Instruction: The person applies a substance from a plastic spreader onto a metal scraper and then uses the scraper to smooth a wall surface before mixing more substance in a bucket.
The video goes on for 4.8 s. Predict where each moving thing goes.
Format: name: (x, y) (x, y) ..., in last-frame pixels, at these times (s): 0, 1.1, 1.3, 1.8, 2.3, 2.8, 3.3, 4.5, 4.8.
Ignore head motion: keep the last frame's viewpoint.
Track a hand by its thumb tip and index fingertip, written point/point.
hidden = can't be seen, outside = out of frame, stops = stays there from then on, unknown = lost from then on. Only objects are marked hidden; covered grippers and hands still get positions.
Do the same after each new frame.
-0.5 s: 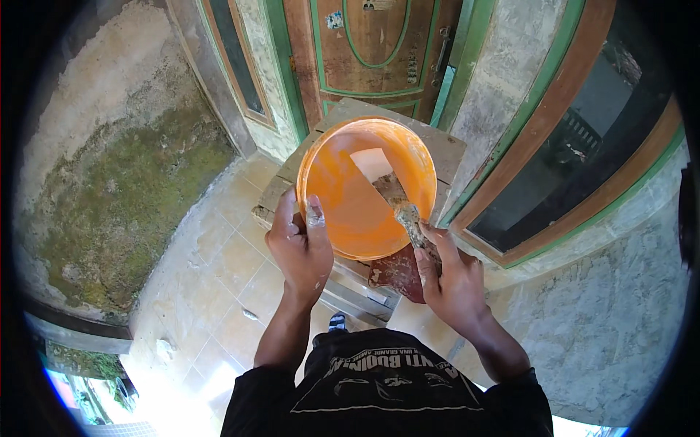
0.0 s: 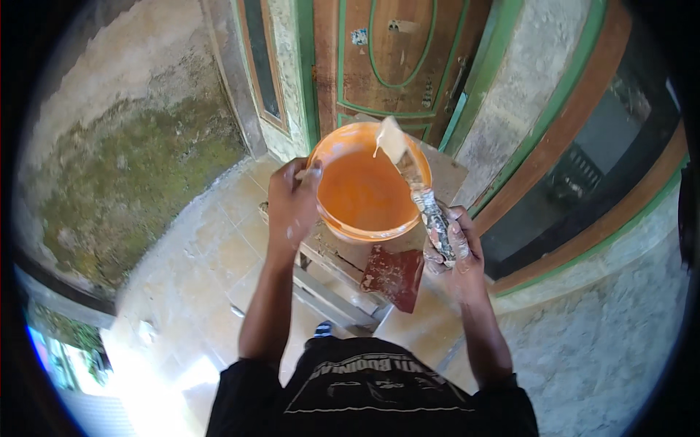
metal scraper: (417, 186) (402, 161) (401, 157) (410, 167) (409, 173) (427, 202) (450, 247) (467, 286) (469, 316)
red plastic spreader: (392, 274) (398, 281) (404, 289) (395, 297) (401, 301) (431, 292) (454, 321) (479, 358) (469, 354)
left hand: (319, 163)/(323, 168) (358, 286)/(373, 269) (367, 288)/(378, 275) (368, 297)/(369, 281) (369, 297)/(369, 279) (396, 289)/(393, 262) (413, 309)/(415, 276) (432, 342)/(433, 325) (415, 337)/(420, 311)
right hand: (446, 227)/(433, 213) (443, 190)/(425, 186) (436, 189)/(414, 176) (432, 200)/(420, 189) (422, 209)/(420, 193) (432, 251)/(430, 219) (449, 284)/(453, 264) (470, 312)/(446, 301) (485, 322)/(459, 331)

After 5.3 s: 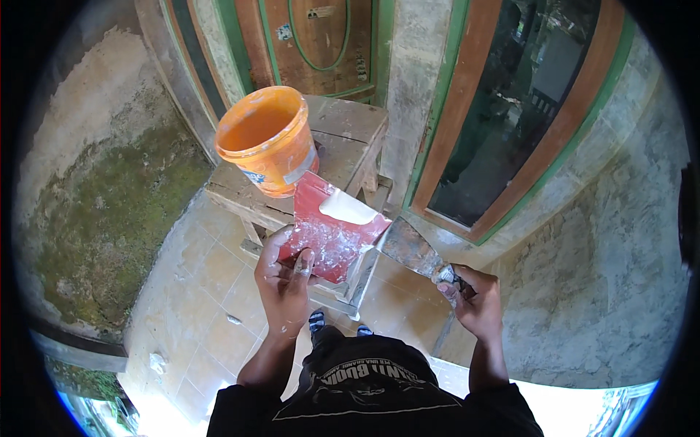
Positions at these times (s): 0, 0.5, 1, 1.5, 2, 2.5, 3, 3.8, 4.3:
metal scraper: (428, 262) (418, 265) (419, 248) (410, 271) (451, 288) (433, 315) (417, 314) (494, 302) (544, 299)
red plastic spreader: (331, 227) (357, 239) (375, 268) (371, 287) (361, 276) (362, 273) (364, 307) (455, 290) (495, 233)
left hand: (308, 251)/(299, 229) (329, 268)/(330, 238) (352, 277)/(351, 253) (348, 283)/(354, 262) (333, 279)/(340, 258) (338, 292)/(335, 266) (346, 307)/(349, 288) (440, 274)/(450, 262) (477, 226)/(479, 209)
right hand: (439, 288)/(448, 274) (430, 286)/(436, 271) (425, 275)/(429, 263) (429, 280)/(433, 268) (462, 307)/(470, 295) (444, 339)/(447, 341) (421, 333)/(416, 334) (507, 318)/(511, 307) (548, 315)/(541, 313)

